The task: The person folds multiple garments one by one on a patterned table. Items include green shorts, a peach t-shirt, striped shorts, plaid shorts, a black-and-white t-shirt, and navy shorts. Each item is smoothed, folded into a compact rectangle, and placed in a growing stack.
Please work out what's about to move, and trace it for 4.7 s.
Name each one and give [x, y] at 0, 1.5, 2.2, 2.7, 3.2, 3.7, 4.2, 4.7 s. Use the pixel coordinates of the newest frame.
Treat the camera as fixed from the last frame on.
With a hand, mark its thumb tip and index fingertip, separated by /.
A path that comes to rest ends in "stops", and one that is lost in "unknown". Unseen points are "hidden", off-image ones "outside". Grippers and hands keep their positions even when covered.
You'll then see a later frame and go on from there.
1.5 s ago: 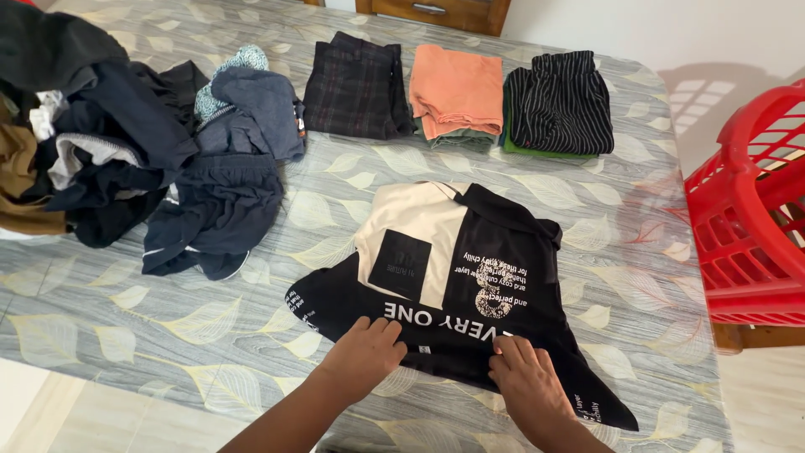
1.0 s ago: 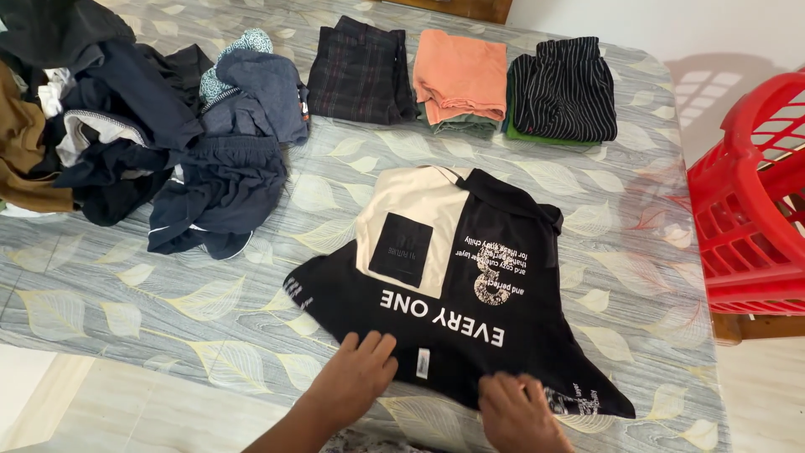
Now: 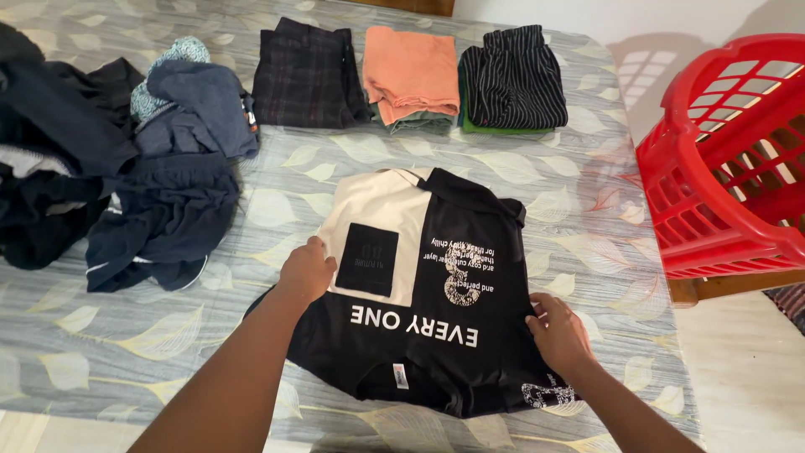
black-and-white printed t-shirt: [428, 289] [523, 200] [429, 275] [428, 275] [423, 280] [428, 284] stops
left hand: [332, 261]/[318, 251] [357, 100]/[356, 110] [365, 288]/[372, 242] [315, 331]/[299, 328] [305, 343]/[284, 305] [361, 405]/[342, 334] [357, 407]/[330, 335] [359, 407]/[333, 332]
right hand: [528, 315]/[533, 298] [634, 241]/[617, 229] [523, 330]/[544, 307] [529, 308]/[546, 319] [539, 348]/[546, 353] [553, 344]/[563, 310] [576, 350]/[560, 355] [596, 382]/[598, 356]

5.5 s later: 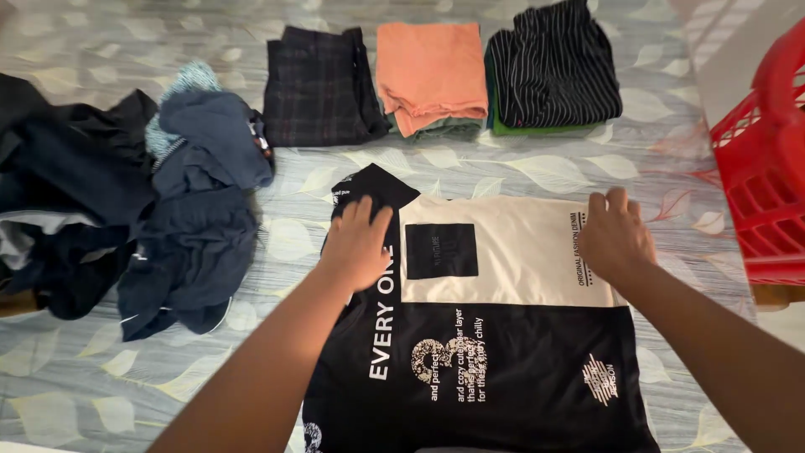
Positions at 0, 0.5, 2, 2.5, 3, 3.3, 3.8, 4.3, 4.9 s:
black-and-white printed t-shirt: [478, 315] [485, 309] [469, 300] [468, 311] [469, 309] [472, 306] [462, 312] [479, 312] [471, 322]
left hand: [382, 255]/[386, 209] [387, 229]/[387, 193] [299, 234]/[299, 218] [327, 388]/[346, 370] [340, 316]/[327, 292] [351, 270]/[338, 271] [339, 345]/[314, 309] [347, 357]/[352, 347] [360, 367]/[355, 347]
right hand: [584, 232]/[597, 208] [629, 206]/[629, 207] [685, 279]/[690, 265] [645, 359]/[639, 347] [635, 310]/[653, 293] [612, 279]/[635, 272] [514, 337]/[506, 314] [405, 378]/[392, 369] [381, 379]/[388, 359]

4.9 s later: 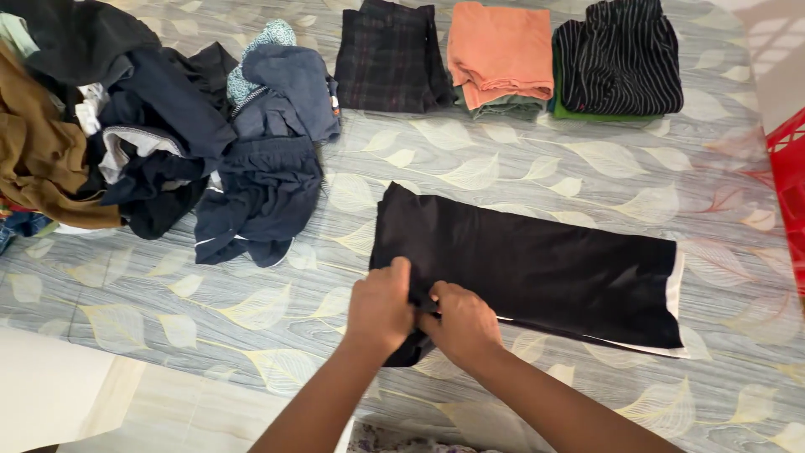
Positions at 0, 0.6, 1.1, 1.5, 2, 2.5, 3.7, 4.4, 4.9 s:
left hand: [407, 303]/[405, 284] [389, 314]/[399, 304] [388, 327]/[393, 324] [388, 353]/[396, 320] [385, 326]/[389, 304] [379, 349]/[388, 308] [405, 246]/[398, 239] [393, 237]/[391, 244] [390, 252]/[383, 262]
right hand: [426, 315]/[433, 299] [417, 316]/[420, 289] [433, 320]/[431, 299] [444, 364]/[438, 324] [415, 351]/[427, 338] [430, 349]/[429, 332] [455, 273]/[463, 283] [423, 266]/[430, 251] [443, 269]/[463, 248]

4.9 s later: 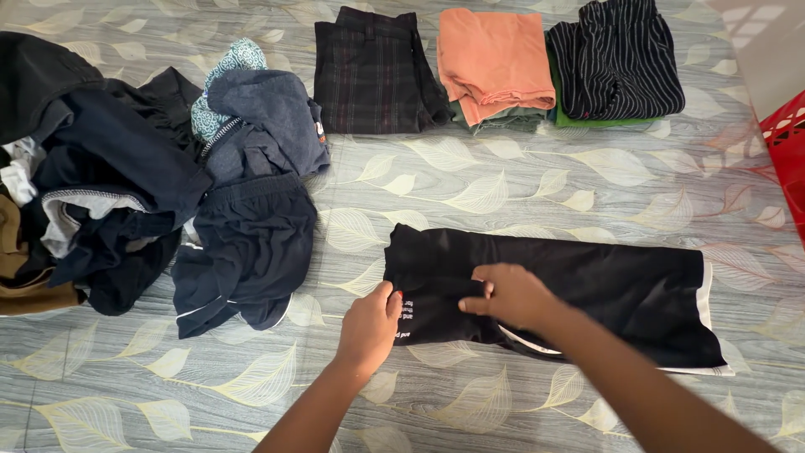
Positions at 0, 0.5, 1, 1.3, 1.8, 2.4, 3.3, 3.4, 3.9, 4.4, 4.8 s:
black-and-white printed t-shirt: [553, 293] [551, 307] [593, 300] [593, 300] [588, 300] [588, 308] [672, 306] [680, 302] [678, 299] [647, 264] [555, 55]
left hand: [400, 292]/[391, 303] [418, 293]/[377, 249] [537, 306]/[529, 241] [497, 317]/[501, 264] [504, 320]/[509, 269] [491, 284]/[472, 280] [673, 350]/[668, 285] [675, 357]/[666, 290] [687, 375]/[648, 289] [608, 286]/[604, 249] [521, 98]/[521, 34]
right hand: [461, 306]/[477, 277] [423, 353]/[441, 287] [522, 325]/[519, 311] [536, 333]/[535, 319] [553, 328]/[607, 303] [557, 265]/[576, 248] [693, 289]/[695, 275] [682, 286]/[703, 252] [657, 283]/[680, 242] [654, 265]/[643, 270] [585, 56]/[579, 68]

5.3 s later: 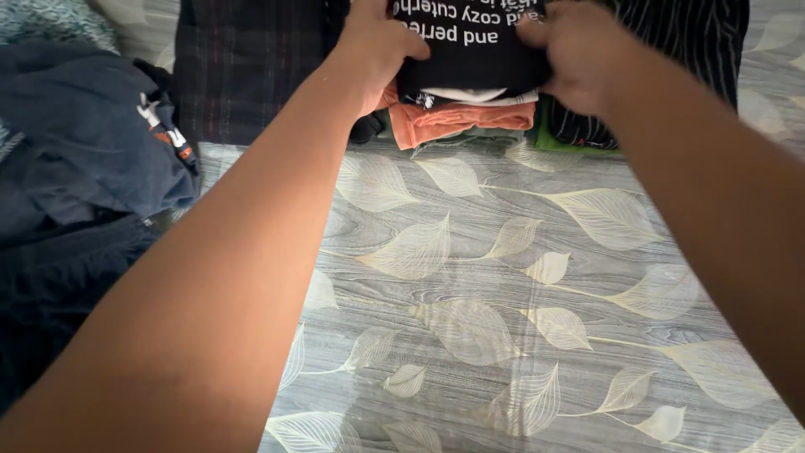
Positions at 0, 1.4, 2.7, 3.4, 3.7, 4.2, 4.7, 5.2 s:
black-and-white printed t-shirt: [468, 40] [458, 52] [465, 164] stops
navy shorts with white piping: [57, 289] [57, 289] [416, 290] outside [740, 380] [735, 430] [788, 353] [598, 329]
right hand: [523, 6]/outside [464, 18]/outside outside unknown

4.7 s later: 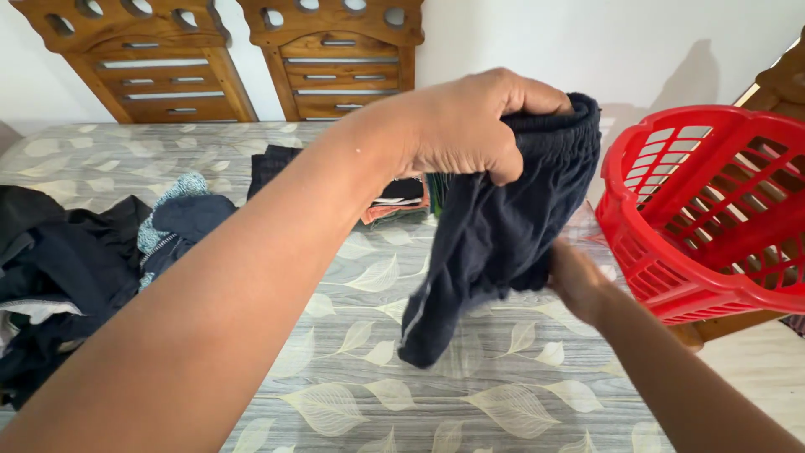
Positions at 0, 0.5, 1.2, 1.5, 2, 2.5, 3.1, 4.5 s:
navy shorts with white piping: [503, 220] [455, 248] [450, 314] [452, 358] [451, 373] [462, 358] [461, 354] [452, 360]
left hand: [501, 183]/[567, 152] [453, 185]/[510, 144] [392, 420]/[422, 411] outside [418, 333]/[416, 317] [422, 311]/[416, 289] [424, 290]/[418, 288] [404, 371]/[383, 329]
right hand: [536, 236]/[512, 244] [516, 272]/[495, 279] [539, 291]/[531, 291] [528, 368]/[533, 356] [527, 354]/[531, 356] [521, 344]/[529, 305] [520, 340]/[518, 297] [525, 363]/[538, 338]

